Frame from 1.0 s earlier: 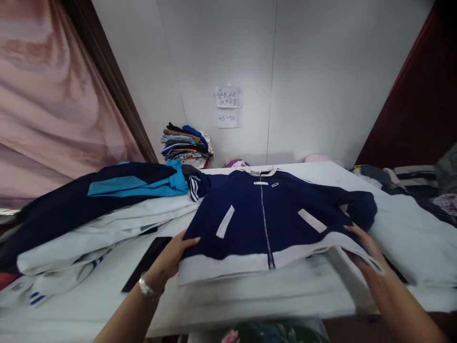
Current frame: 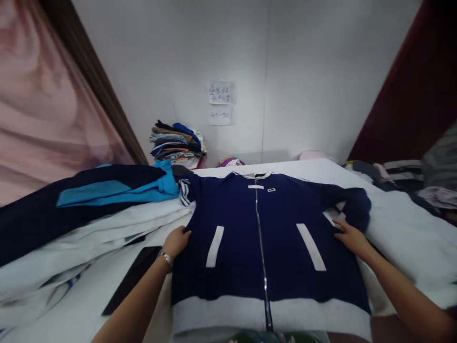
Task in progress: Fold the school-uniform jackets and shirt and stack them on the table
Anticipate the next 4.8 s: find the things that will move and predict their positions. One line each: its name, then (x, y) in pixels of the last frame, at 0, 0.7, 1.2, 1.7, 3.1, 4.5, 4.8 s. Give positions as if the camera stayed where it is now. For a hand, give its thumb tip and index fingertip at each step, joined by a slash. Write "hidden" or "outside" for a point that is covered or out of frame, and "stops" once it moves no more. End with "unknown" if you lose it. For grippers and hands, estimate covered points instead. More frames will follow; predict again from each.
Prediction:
navy zip jacket with white stripes: (260, 240) (258, 229) (256, 229) (263, 227) (262, 228) (250, 230) (249, 231)
left hand: (190, 230)/(189, 231) (207, 224)/(213, 218) (209, 223)/(213, 217) unknown

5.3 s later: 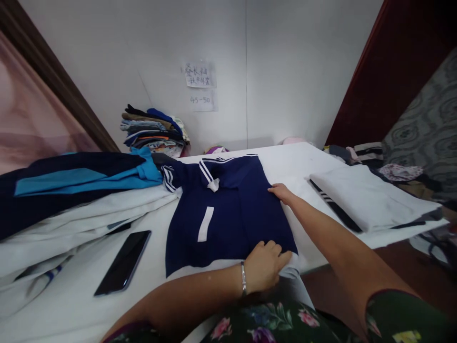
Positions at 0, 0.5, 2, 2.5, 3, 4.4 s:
left hand: (279, 273)/(288, 255) (281, 290)/(294, 265) (211, 150)/(220, 134) unknown
right hand: (267, 189)/(266, 190) (261, 193)/(260, 181) (252, 197)/(252, 190) (261, 185)/(261, 177) (266, 187)/(261, 181) (291, 242)/(290, 226)

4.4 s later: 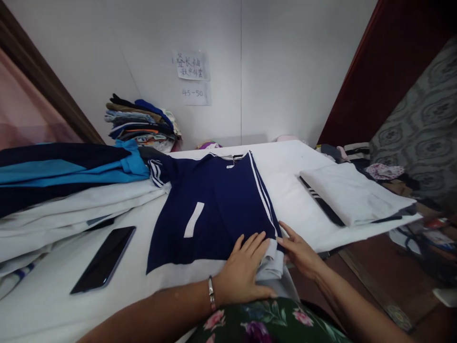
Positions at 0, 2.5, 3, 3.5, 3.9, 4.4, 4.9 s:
navy zip jacket with white stripes: (220, 212) (236, 173) (231, 197) (230, 197) (230, 198) (226, 199) (226, 200)
right hand: (276, 236)/(277, 221) (294, 170)/(297, 165) (295, 210)/(299, 204) (308, 207)/(318, 193) (274, 207)/(273, 198) (299, 201)/(297, 196) (276, 191)/(274, 184)

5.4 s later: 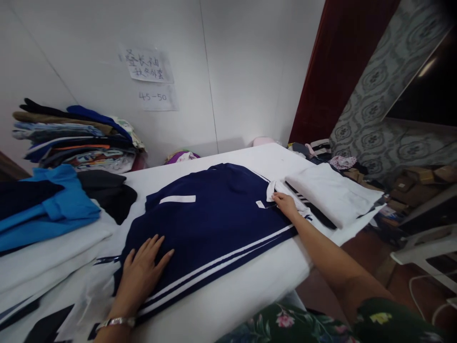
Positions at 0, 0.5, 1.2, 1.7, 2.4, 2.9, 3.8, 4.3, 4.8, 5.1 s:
left hand: (157, 260)/(169, 252) (161, 259)/(170, 251) (160, 259)/(171, 252) (157, 258)/(169, 252) (157, 258)/(169, 252) (157, 258)/(168, 251) (165, 258)/(163, 247) (172, 301)/(173, 285) (146, 286)/(160, 280) (137, 300)/(155, 279)
right hand: (273, 196)/(270, 199) (271, 197)/(271, 189) (300, 217)/(297, 209) (313, 210)/(305, 205) (302, 216)/(301, 216) (302, 208)/(299, 207) (281, 233)/(275, 224) (273, 244)/(266, 238) (268, 240)/(261, 238) (268, 242)/(258, 238)

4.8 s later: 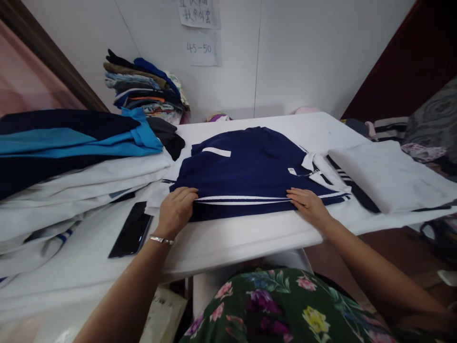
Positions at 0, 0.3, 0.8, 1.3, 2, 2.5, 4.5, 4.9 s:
left hand: (191, 201)/(199, 201) (185, 209)/(196, 201) (181, 218)/(194, 201) (195, 204)/(193, 197) (178, 174)/(170, 173) (212, 176)/(207, 167) (216, 180)/(211, 172) (202, 144)/(204, 141)
right hand: (291, 200)/(284, 198) (291, 202)/(281, 197) (277, 210)/(268, 199) (260, 218)/(250, 204) (259, 218)/(250, 204) (257, 219)/(245, 203) (288, 176)/(286, 157) (271, 173)/(268, 156)

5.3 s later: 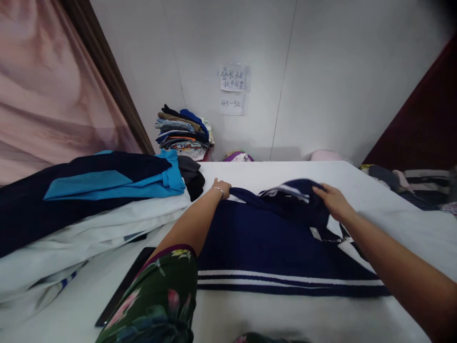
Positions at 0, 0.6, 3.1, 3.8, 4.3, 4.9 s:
navy zip jacket with white stripes: (264, 236) (265, 241) (266, 244) (258, 244) (253, 239) (255, 243)
left hand: (226, 194)/(230, 191) (204, 213)/(209, 215) (192, 206)/(186, 202) (195, 208)/(186, 203) unknown
right hand: (312, 187)/(308, 187) (366, 245)/(359, 230) (344, 269)/(336, 261) (336, 262)/(327, 252) (324, 199)/(326, 203) (338, 211)/(336, 206)

